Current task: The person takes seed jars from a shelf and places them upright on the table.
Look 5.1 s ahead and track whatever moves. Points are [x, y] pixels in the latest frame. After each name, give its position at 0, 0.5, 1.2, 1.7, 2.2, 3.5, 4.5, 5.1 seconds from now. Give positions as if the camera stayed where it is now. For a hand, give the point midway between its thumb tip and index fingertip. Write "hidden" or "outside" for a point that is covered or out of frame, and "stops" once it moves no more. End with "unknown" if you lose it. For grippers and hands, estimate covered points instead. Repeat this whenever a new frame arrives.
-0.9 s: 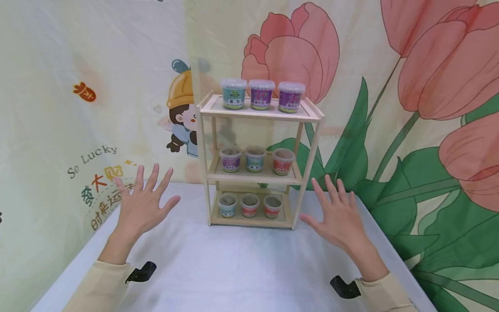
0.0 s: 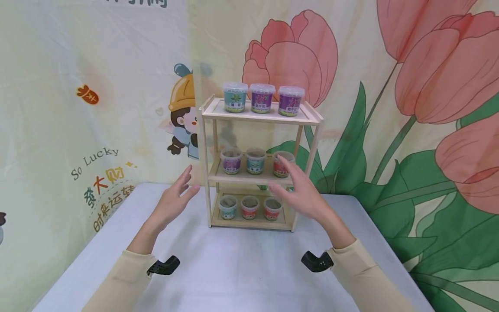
left hand: [191, 176] [197, 173] [203, 172] stops
right hand: [272, 169] [259, 133] [240, 95] [234, 92] [230, 93] [226, 94] [232, 90] [240, 99]

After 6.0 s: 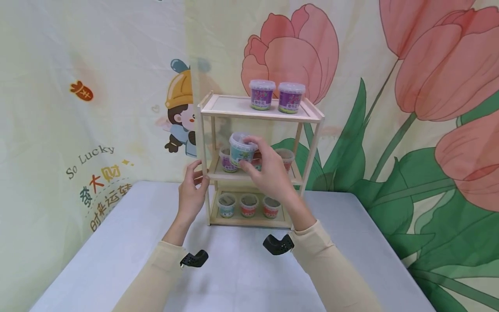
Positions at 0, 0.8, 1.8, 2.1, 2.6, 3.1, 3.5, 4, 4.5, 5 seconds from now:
teal lidded seed jar: [242, 151] [241, 187] [231, 211] [229, 217] [228, 222] [224, 228] [221, 231] [216, 235] stops
right hand: [240, 152] [238, 190] [228, 216] [226, 221] [226, 226] [222, 232] [217, 235] [213, 238] [215, 241] [227, 227]

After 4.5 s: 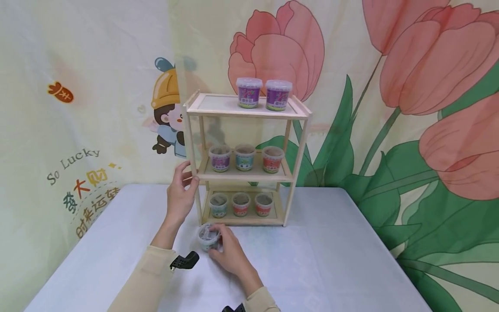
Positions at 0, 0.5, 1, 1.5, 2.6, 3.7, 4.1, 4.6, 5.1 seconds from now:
purple lidded seed jar: [249, 93] [249, 93] [249, 93] [249, 93] [244, 94] [249, 91] [252, 101] [254, 124] [255, 141]
right hand: [207, 242] [218, 227] [255, 138] [254, 94] [241, 91] [245, 92] [249, 103] [252, 125] [252, 144]

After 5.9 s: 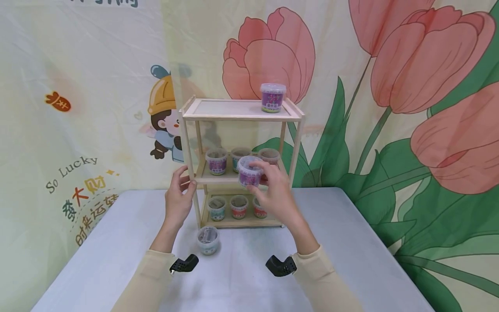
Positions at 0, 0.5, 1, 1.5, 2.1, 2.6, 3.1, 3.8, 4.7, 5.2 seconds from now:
purple lidded seed jar: [250, 172] [248, 193] [245, 208] [244, 218] [240, 226] [235, 231] [234, 234] stops
right hand: [247, 177] [244, 197] [242, 212] [240, 223] [236, 229] [231, 234] [230, 238] [230, 241] [243, 222] [267, 168]

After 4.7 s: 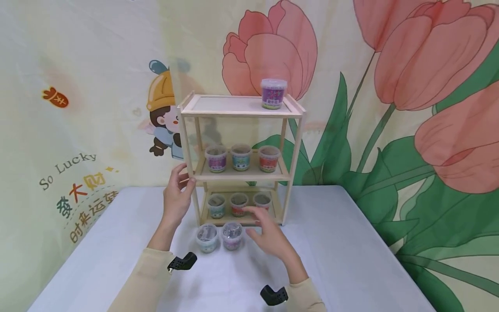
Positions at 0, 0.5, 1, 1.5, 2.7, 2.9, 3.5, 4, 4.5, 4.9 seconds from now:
purple lidded seed jar: [273, 94] [273, 94] [273, 94] [273, 94] [274, 94] [273, 93] [277, 97] [281, 111] [281, 126] [279, 142]
right hand: [242, 221] [267, 166] [286, 93] [276, 80] [266, 90] [266, 89] [271, 95] [273, 109] [274, 122] [273, 142]

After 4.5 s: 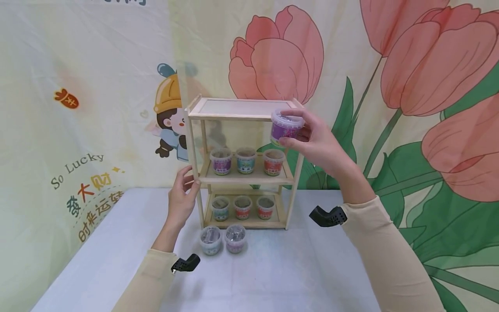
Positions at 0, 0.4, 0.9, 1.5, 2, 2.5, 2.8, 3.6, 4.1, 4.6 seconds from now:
purple lidded seed jar: [287, 129] [284, 146] [279, 174] [273, 197] [269, 206] [265, 218] [263, 223] [260, 230] [260, 234] [260, 236]
right hand: [280, 126] [278, 145] [272, 175] [267, 198] [263, 209] [259, 221] [257, 226] [253, 233] [254, 237] [254, 240]

